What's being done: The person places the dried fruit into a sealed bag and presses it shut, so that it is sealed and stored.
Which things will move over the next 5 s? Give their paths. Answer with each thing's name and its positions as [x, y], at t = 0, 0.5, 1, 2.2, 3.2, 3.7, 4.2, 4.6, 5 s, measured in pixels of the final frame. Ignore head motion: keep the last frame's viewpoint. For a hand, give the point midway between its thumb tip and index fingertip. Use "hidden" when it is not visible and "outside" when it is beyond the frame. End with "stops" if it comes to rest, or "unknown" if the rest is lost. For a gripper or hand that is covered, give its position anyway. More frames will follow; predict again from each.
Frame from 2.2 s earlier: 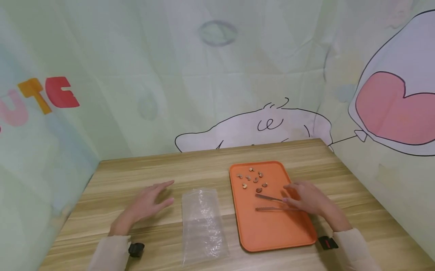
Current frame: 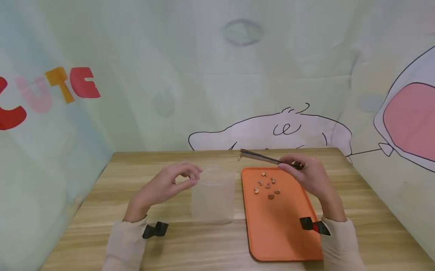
metal tongs: [271, 160] [256, 166] [282, 166] [275, 161] [286, 165] [283, 179] [284, 164] [268, 163] [247, 173]
small dried nut: [240, 157] [229, 187] [216, 222] [216, 221] hidden hidden hidden hidden hidden
small dried nut: [264, 175] [264, 175] [264, 175] [243, 158] hidden hidden hidden hidden hidden
small dried nut: [260, 184] [260, 184] [260, 184] [260, 184] [260, 184] [261, 181] [259, 159] [237, 158] [217, 173]
right hand: [269, 166] [256, 171] [279, 170] [274, 165] [283, 170] [281, 181] [281, 168] [268, 166] [250, 176]

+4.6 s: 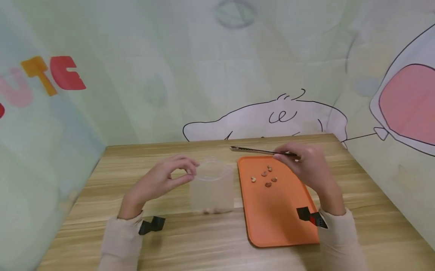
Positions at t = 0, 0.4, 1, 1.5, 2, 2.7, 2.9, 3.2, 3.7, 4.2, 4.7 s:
metal tongs: [265, 152] [244, 164] [282, 154] [290, 167] [280, 148] [267, 152] [280, 154] [280, 170] [275, 163] [245, 162] [281, 162]
small dried nut: [233, 148] [213, 165] hidden hidden hidden hidden hidden hidden hidden hidden hidden
small dried nut: [270, 169] [270, 169] [270, 169] [270, 168] [249, 142] hidden hidden hidden hidden hidden hidden
small dried nut: [254, 180] [254, 180] [254, 180] [254, 180] [254, 180] [254, 180] [254, 180] [254, 180] [253, 162] hidden hidden
right hand: [265, 156] [247, 167] [280, 158] [287, 169] [280, 152] [266, 157] [277, 159] [278, 173] [273, 165] [250, 164] [278, 164]

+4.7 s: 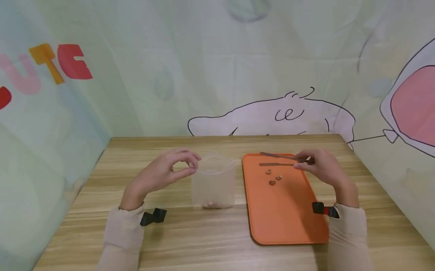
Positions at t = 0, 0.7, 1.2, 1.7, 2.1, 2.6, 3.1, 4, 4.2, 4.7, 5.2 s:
metal tongs: [287, 160] [286, 154] [254, 156] [294, 170] [294, 179] [271, 153] [276, 155] [300, 172] [295, 155] [249, 159] [293, 171]
small dried nut: [268, 172] [258, 149] hidden hidden hidden hidden hidden hidden hidden hidden hidden
small dried nut: [273, 183] [273, 183] [273, 183] [273, 183] [272, 181] [241, 150] hidden hidden hidden hidden hidden
small dried nut: [279, 178] [279, 178] [279, 178] [279, 178] [279, 178] [279, 178] [279, 178] [274, 170] [267, 150] [208, 168] hidden
right hand: [284, 163] [284, 158] [256, 159] [292, 172] [293, 179] [271, 158] [274, 159] [299, 173] [293, 160] [252, 162] [290, 173]

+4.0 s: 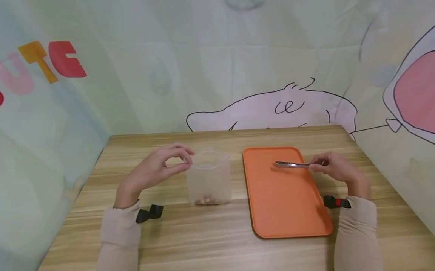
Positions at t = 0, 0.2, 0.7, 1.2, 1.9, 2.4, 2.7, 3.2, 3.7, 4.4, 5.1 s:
metal tongs: [301, 166] [296, 149] [249, 155] [294, 165] [302, 187] stops
small dried nut: [275, 164] [267, 144] [208, 165] hidden hidden hidden hidden hidden hidden hidden hidden
left hand: [183, 166] [182, 167] [188, 168] [186, 169] [187, 168] [189, 168] [191, 163] [195, 168] [193, 169] [195, 168] [196, 167]
right hand: [300, 167] [294, 154] [252, 157] [291, 167] [292, 177] [220, 160] [205, 168] [209, 166] [210, 165] [198, 168] [207, 167]

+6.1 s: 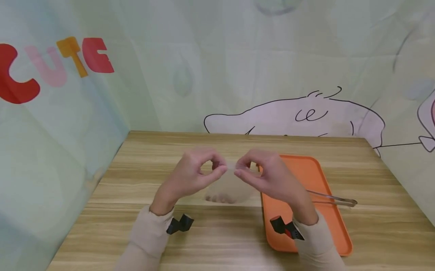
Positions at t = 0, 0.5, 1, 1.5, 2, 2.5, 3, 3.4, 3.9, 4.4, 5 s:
right hand: [229, 172] [232, 172] [225, 172] [224, 172] [234, 172] [236, 169] [242, 164] [227, 171] [230, 170] [225, 174] [232, 175]

